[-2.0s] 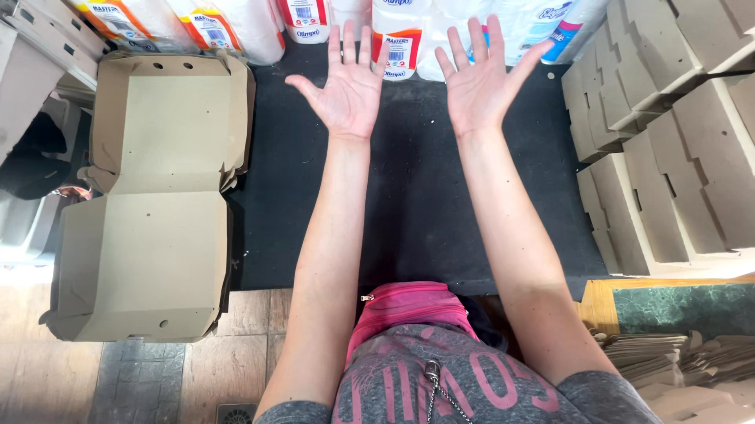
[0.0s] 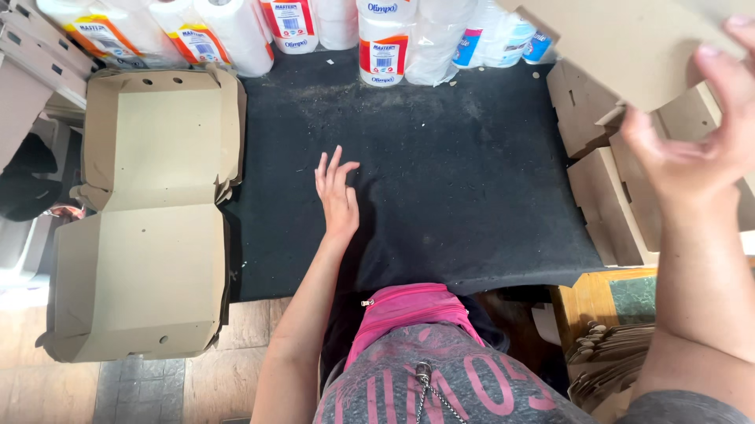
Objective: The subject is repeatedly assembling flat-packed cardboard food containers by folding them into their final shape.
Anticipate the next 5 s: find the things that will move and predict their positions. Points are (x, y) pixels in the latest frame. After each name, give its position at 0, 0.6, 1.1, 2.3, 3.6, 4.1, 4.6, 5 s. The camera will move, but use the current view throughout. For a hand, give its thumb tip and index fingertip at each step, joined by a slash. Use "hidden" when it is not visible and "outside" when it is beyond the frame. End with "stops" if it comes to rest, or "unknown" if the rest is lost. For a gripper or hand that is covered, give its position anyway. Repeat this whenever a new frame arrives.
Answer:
brown cardboard clamshell box: (643, 45) (403, 138) (400, 131) (388, 123) (390, 120) (390, 124) (409, 159) (434, 141)
left hand: (342, 193)/(358, 167) (390, 170)/(400, 143) (396, 166)/(398, 148) (357, 177)/(346, 138) (340, 134)/(339, 147) (348, 177)/(343, 147) (316, 226)/(324, 216) (345, 194)/(344, 182)
right hand: (649, 82)/(712, 43) (469, 148)/(470, 111) (476, 112)/(475, 88) (444, 139)/(455, 151) (509, 119)/(490, 141) (477, 109)/(471, 116) (479, 135)/(478, 137) (490, 179)/(492, 171)

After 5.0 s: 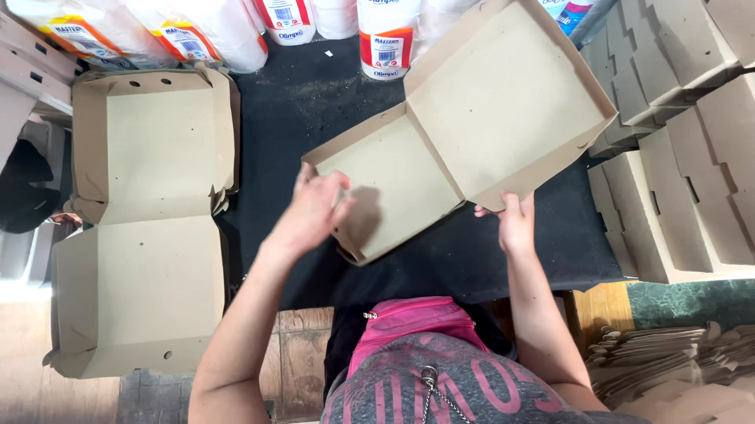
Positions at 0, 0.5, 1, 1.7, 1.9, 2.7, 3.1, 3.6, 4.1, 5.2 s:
brown cardboard clamshell box: (442, 147) (425, 142) (423, 144) (393, 142) (371, 145) (365, 145) (364, 146) (363, 147) (362, 145) (390, 139)
left hand: (346, 207)/(345, 194) (381, 198)/(381, 199) (380, 197)/(383, 196) (346, 202)/(351, 200) (328, 206)/(334, 204) (406, 204)/(410, 200) (407, 203)/(411, 198) (406, 202)/(409, 197) (415, 160)/(412, 156) (274, 117)/(293, 90)
right hand: (504, 187)/(507, 176) (430, 217)/(435, 205) (410, 202)/(409, 201) (427, 208)/(423, 195) (449, 201)/(450, 188) (478, 194)/(477, 191) (475, 192)/(473, 194) (503, 182)/(508, 188) (511, 170)/(511, 152) (408, 246)/(400, 240)

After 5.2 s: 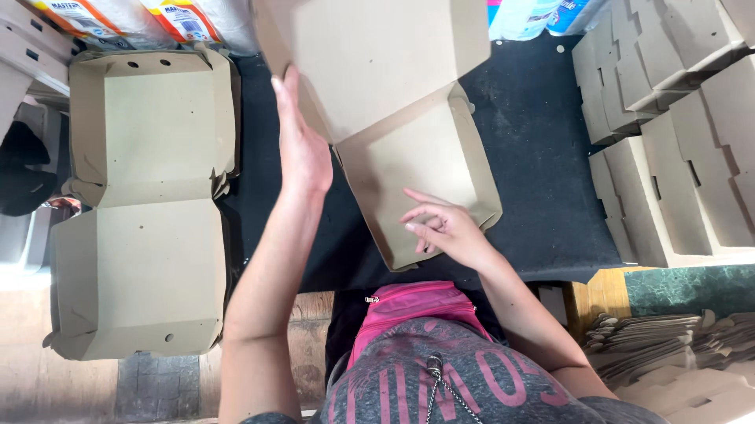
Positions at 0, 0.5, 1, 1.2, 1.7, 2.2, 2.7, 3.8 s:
brown cardboard clamshell box: (395, 115) (383, 121) (378, 127) (379, 127) (379, 126) (411, 127) (410, 129) (416, 132)
left hand: (279, 87)/(297, 65) (297, 176)/(302, 163) (388, 183)/(388, 184) (390, 178)/(391, 181) (394, 181)/(393, 184) (352, 193)/(347, 196) (302, 195)/(302, 194) (295, 166)/(292, 150)
right hand: (411, 226)/(403, 221) (442, 201)/(435, 199) (452, 186)/(445, 192) (451, 187)/(445, 191) (461, 181)/(454, 188) (503, 181)/(497, 185) (391, 193)/(379, 186) (484, 189)/(485, 175)

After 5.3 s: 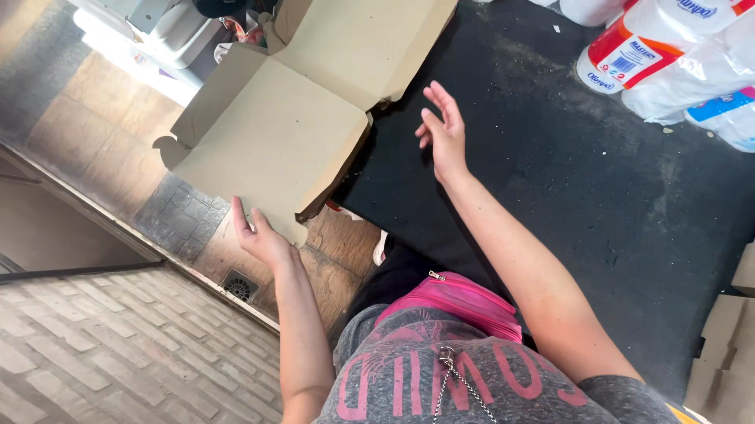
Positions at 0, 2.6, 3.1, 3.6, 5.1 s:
brown cardboard clamshell box: (313, 92) (339, 87) stops
left hand: (257, 210)/(235, 200) (573, 219)/(591, 191) (558, 158)/(544, 83) (582, 185)/(612, 177) (559, 179)/(566, 134)

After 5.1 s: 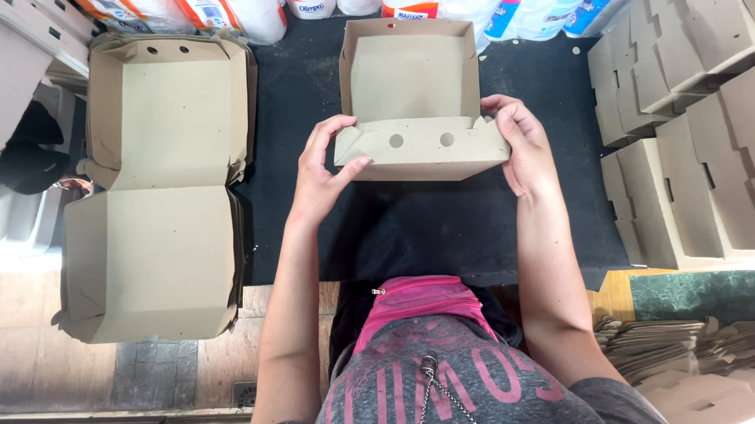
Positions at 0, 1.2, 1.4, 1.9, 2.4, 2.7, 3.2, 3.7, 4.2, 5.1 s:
brown cardboard clamshell box with a hole in the lid flap: (415, 112) (415, 118) (413, 154) (421, 158) (463, 128) (451, 127) (447, 128) (448, 125) (452, 128) (378, 130)
left hand: (371, 158)/(352, 120) (351, 147)/(345, 139) (374, 214)/(379, 166) (338, 253)/(340, 249) (403, 223)/(406, 206) (405, 197)/(406, 194) (396, 189)/(401, 188) (397, 189)/(402, 186) (398, 188)/(401, 182) (411, 201)/(413, 193)
right hand: (496, 112)/(491, 130) (540, 114)/(517, 131) (500, 110)/(500, 108) (485, 140)/(487, 143) (504, 180)/(507, 176) (475, 184)/(478, 182) (440, 193)/(437, 185) (446, 188)/(439, 187) (501, 190)/(521, 171) (445, 184)/(453, 175)

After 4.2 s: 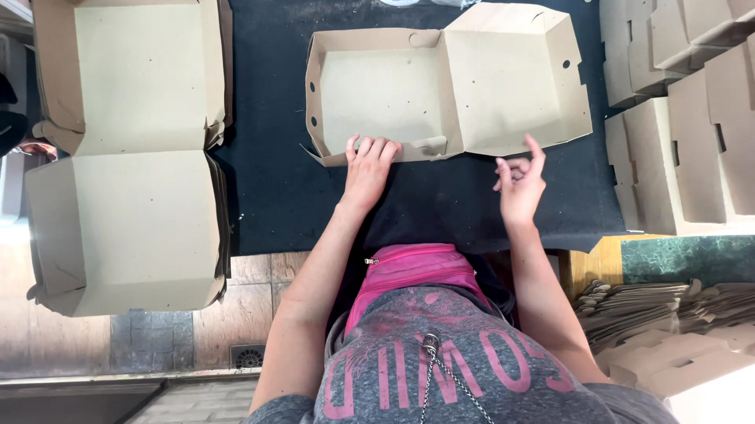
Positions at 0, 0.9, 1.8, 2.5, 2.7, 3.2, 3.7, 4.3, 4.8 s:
brown cardboard clamshell box with a hole in the lid flap: (451, 91) (369, 92) (371, 90) (367, 90) (376, 91) (406, 83) (391, 70) (367, 50) (377, 73)
left hand: (391, 156)/(395, 151) (405, 171)/(407, 163) (409, 153)/(414, 154) (401, 137)/(399, 131) (401, 77)/(397, 66) outside unknown
right hand: (500, 159)/(523, 139) (441, 153)/(450, 143) (487, 139)/(490, 139) (509, 120)/(522, 120) (527, 115)/(538, 119) (561, 130)/(580, 108) (491, 170)/(481, 159) (426, 179)/(422, 165) (456, 141)/(470, 138)

